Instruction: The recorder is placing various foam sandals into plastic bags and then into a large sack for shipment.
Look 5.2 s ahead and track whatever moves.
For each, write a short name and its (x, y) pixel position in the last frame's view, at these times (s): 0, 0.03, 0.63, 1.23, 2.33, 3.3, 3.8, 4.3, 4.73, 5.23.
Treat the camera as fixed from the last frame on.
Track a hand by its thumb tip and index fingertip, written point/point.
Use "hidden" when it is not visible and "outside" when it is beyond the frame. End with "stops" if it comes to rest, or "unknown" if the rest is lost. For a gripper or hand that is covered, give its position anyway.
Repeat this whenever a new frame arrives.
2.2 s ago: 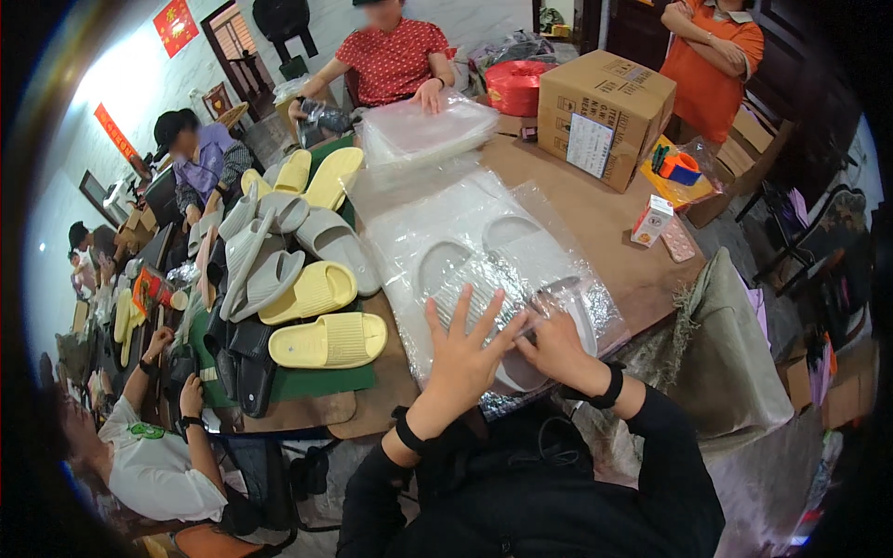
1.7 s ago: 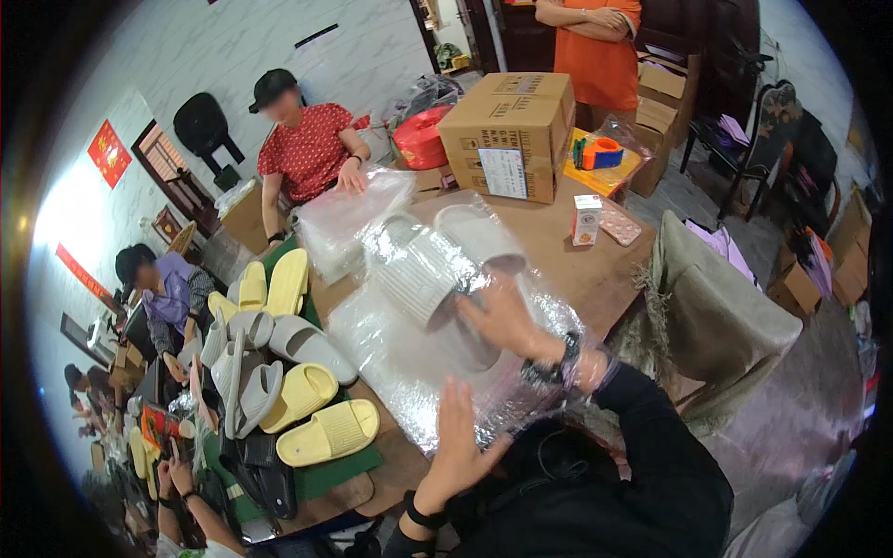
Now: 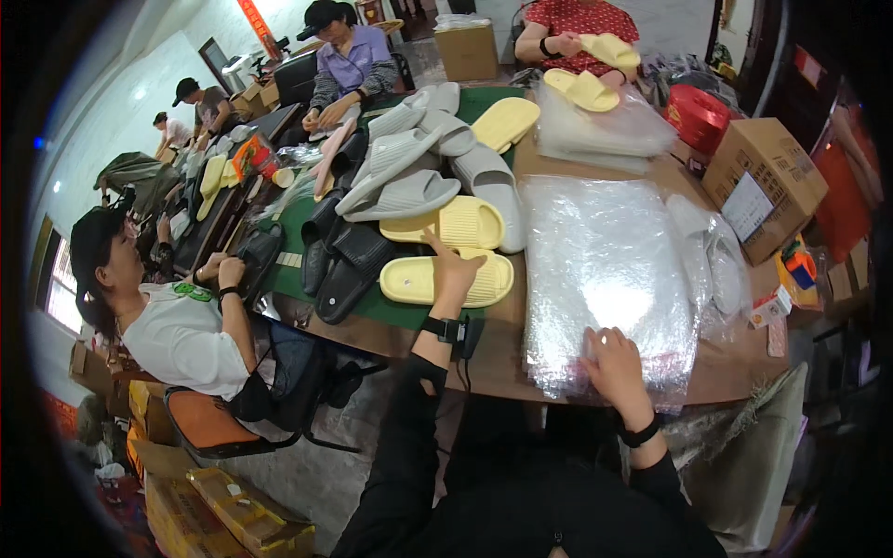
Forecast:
pair of yellow sandals: (445, 252) (448, 251) (572, 292) (650, 297) (630, 439) (641, 367) (630, 320) (611, 301) (628, 325) (712, 179)
clear plastic bag: (608, 279) (608, 279) (608, 279) (608, 279) (599, 276) (599, 274) (613, 285) (621, 296) (619, 324) (732, 185)
left hand: (486, 257)/(445, 222) (486, 255)/(447, 225) (561, 298)/(557, 268) (591, 374)/(594, 364) (574, 367)/(598, 350) (596, 330)/(602, 304) (607, 375)/(648, 349) (615, 349)/(635, 352) (621, 399)/(643, 369) (593, 369)/(600, 333)
right hand: (588, 359)/(595, 327) (587, 361)/(593, 330) (576, 359)/(584, 329) (650, 342)/(653, 322) (653, 471)/(639, 449) (639, 388)/(650, 380) (627, 346)/(633, 335) (598, 340)/(599, 317) (596, 393)/(598, 357) (733, 185)/(735, 173)

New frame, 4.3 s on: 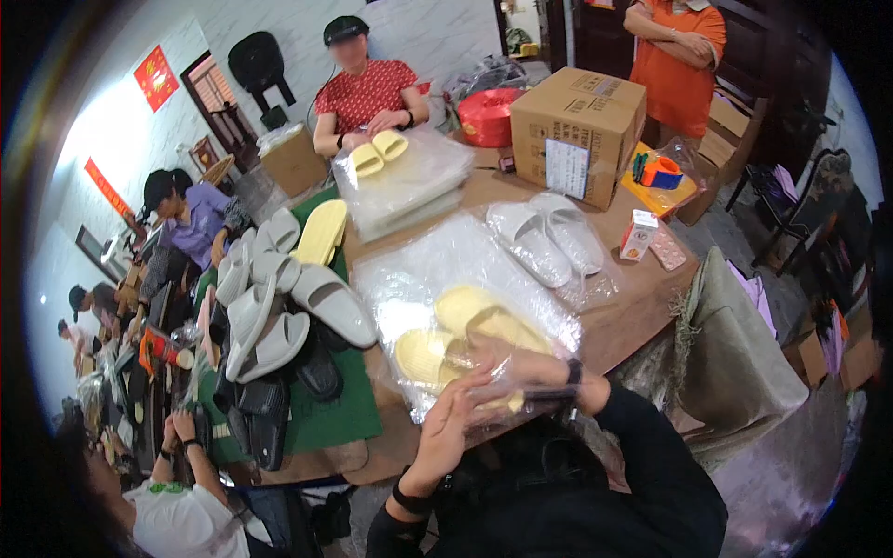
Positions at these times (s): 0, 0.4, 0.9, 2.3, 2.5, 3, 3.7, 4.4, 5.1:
pair of yellow sandals: (467, 342) (477, 360) (493, 181) (530, 204) stops
pair of light gray sandals: (248, 314) (248, 314) (248, 314) (318, 294) (434, 330) (431, 341) (447, 362) (477, 332) (444, 354)
clear plastic bag: (474, 332) (477, 360) (517, 170) (540, 198) stops
left hand: (459, 395)/(485, 382) (483, 433)/(495, 395) (447, 421)/(438, 390) (369, 296)/(366, 304) (483, 340)/(476, 333) (492, 422)/(489, 393) (436, 454)/(439, 439) outside outside
right hand: (469, 384)/(459, 364) (486, 429)/(468, 401) (501, 178)/(497, 165) (488, 394)/(482, 371) (484, 399)/(477, 372) (479, 311)/(451, 291) (485, 292)/(459, 291) (500, 271)/(476, 271) (502, 319)/(487, 308)

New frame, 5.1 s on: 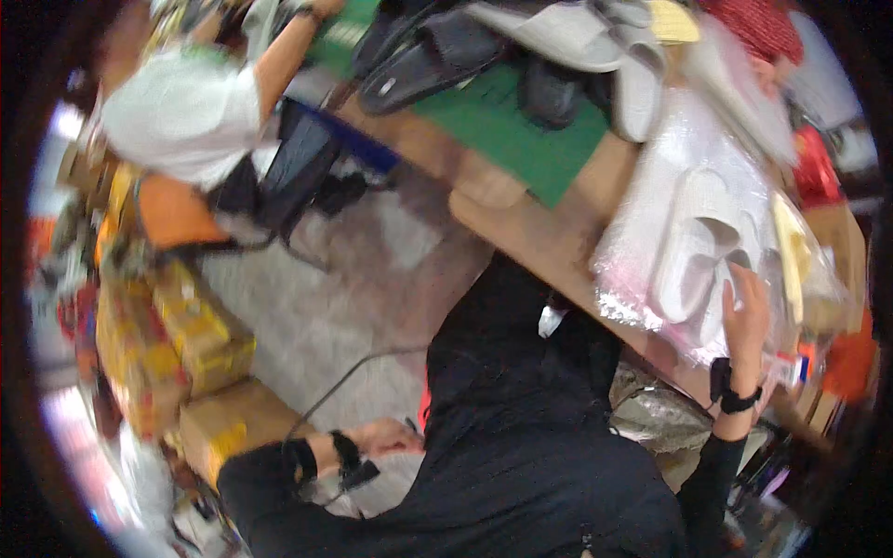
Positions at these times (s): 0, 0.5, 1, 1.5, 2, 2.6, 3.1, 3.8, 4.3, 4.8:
pair of light gray sandals: (705, 251) (729, 267) (724, 261) (709, 251) (681, 393) (690, 362) (724, 316) (724, 251) hidden (806, 255)
clear plastic bag: (684, 223) (684, 223) (684, 223) (684, 223) (684, 223) (703, 224) (710, 248) (698, 245) (852, 190) (801, 257)
left hand: (410, 454)/(420, 451) (372, 314)/(380, 328) (353, 293)/(363, 296) (425, 219)/(432, 213) (629, 278)/(657, 259) (667, 237)/(712, 221) (694, 313)/(720, 309) (699, 325)/(711, 321) (664, 298)/(682, 293) (632, 109)/(635, 77)
right hand: (733, 287)/(739, 267) (718, 282)/(725, 262) (712, 262)/(719, 242) (696, 236)/(704, 232) (670, 431)/(682, 389) (680, 398)/(685, 374) (696, 332)/(708, 326) (654, 333)/(673, 287) unknown

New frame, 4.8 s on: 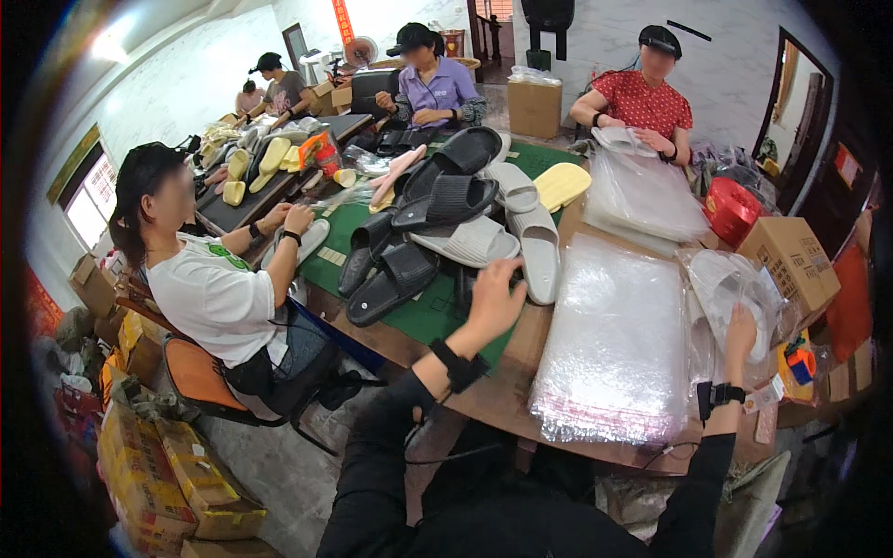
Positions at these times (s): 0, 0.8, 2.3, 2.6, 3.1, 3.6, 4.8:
pair of black sandals: (449, 181) (477, 189) (627, 383) (617, 335) (593, 342) (610, 339) (616, 441)
clear plastic bag: (614, 339) (614, 339) (614, 339) (614, 339) (614, 339) (614, 339) (625, 325)
left hand: (522, 285)/(518, 260) (491, 193)/(477, 191) (581, 436)/(601, 411) (588, 438)/(603, 406) (589, 436)/(602, 404) (589, 436)/(592, 413) (576, 397)/(585, 375)
right hand: (735, 305)/(740, 304) (608, 411)/(617, 392) (656, 415)/(700, 407) (654, 342)/(695, 321) (634, 370)/(671, 347) (601, 330)/(621, 326) (634, 474)/(630, 448)

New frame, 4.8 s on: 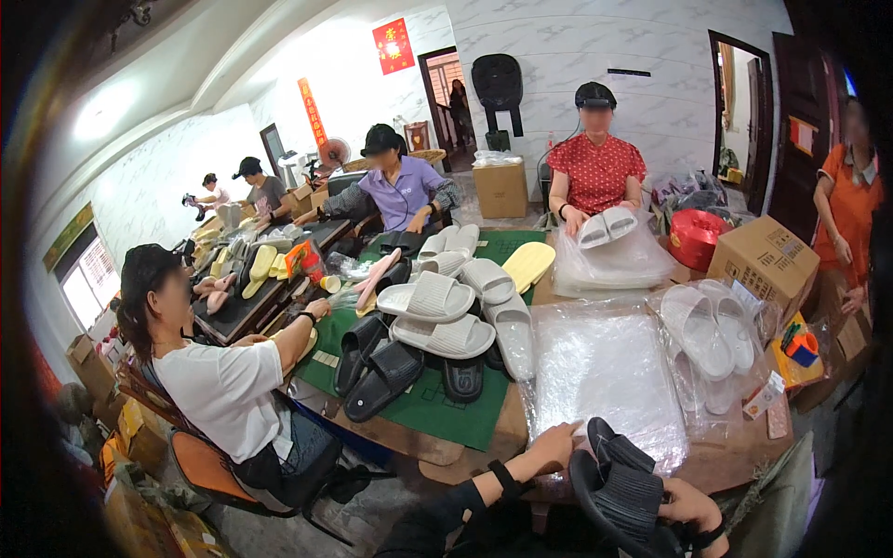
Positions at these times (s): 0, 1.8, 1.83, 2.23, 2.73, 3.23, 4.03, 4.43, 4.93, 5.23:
pair of black sandals: (617, 485) (632, 424) (635, 421) (614, 370) (591, 382) (597, 408) (758, 553) (721, 543) hidden hidden
clear plastic bag: (607, 379) (608, 386) (611, 383) (613, 360) (599, 381) (602, 413) (778, 533) (732, 534) hidden hidden
large green woven sack: (774, 509) (774, 509) (774, 509) (774, 509) (774, 509) (774, 509) (774, 509) (774, 509) (765, 532) (768, 512)
left hand: (575, 456)/(581, 434) (615, 465)/(632, 449) (617, 468)/(634, 453) (567, 431)/(562, 396) (557, 448)/(557, 412) (586, 463)/(606, 430) (585, 476)/(592, 457) (580, 485)/(589, 463) (624, 545)/(647, 532) outside
right hand: (642, 510)/(634, 488) (636, 469)/(641, 443) (640, 467)/(645, 439) (611, 407)/(626, 386) (581, 398)/(594, 373) (621, 453)/(633, 410) unknown

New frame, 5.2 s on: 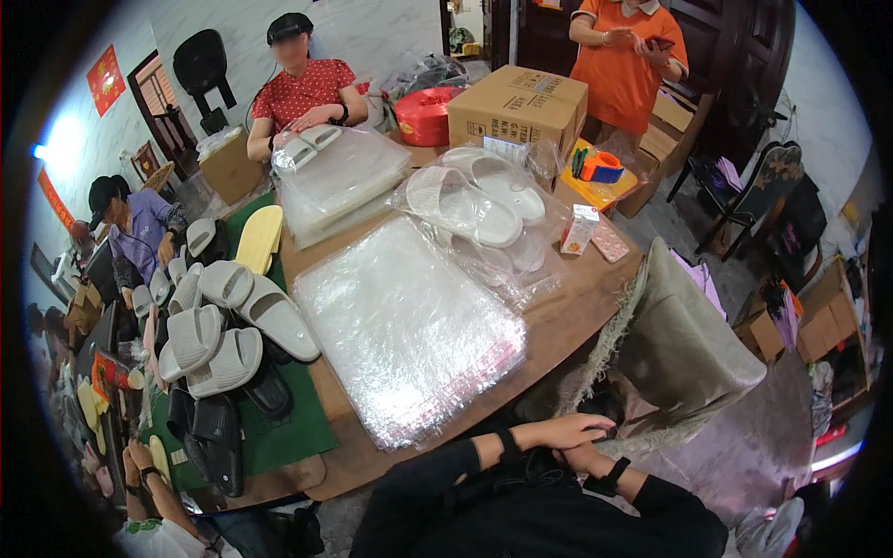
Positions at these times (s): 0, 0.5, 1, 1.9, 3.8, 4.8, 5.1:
pair of light gray sandals: (500, 255) (500, 255) (500, 255) (482, 243) hidden hidden hidden
pair of yellow sandals: hidden hidden (444, 206) hidden (440, 211) (501, 190) (651, 364)
clear plastic bag: (505, 268) (505, 268) (505, 268) (489, 246) hidden hidden hidden
clear plastic bag: hidden hidden hidden hidden (443, 209) (524, 189) (662, 359)
large green woven sack: (670, 356) (679, 354) (671, 353) (667, 351) (678, 344) (660, 366) (674, 396)
left hand: (603, 436)/(614, 427) (541, 457)/(543, 444) (545, 434)/(557, 422) (527, 416)/(534, 423) (553, 454)/(562, 446) (538, 440)/(545, 437) (548, 441)/(569, 435)
right hand: (556, 454)/(553, 445) (491, 263)/(482, 194) (491, 195)/(481, 167) (503, 233)/(495, 196) (629, 354)/(629, 342) (599, 162)/(591, 151) (738, 322)/(725, 322)

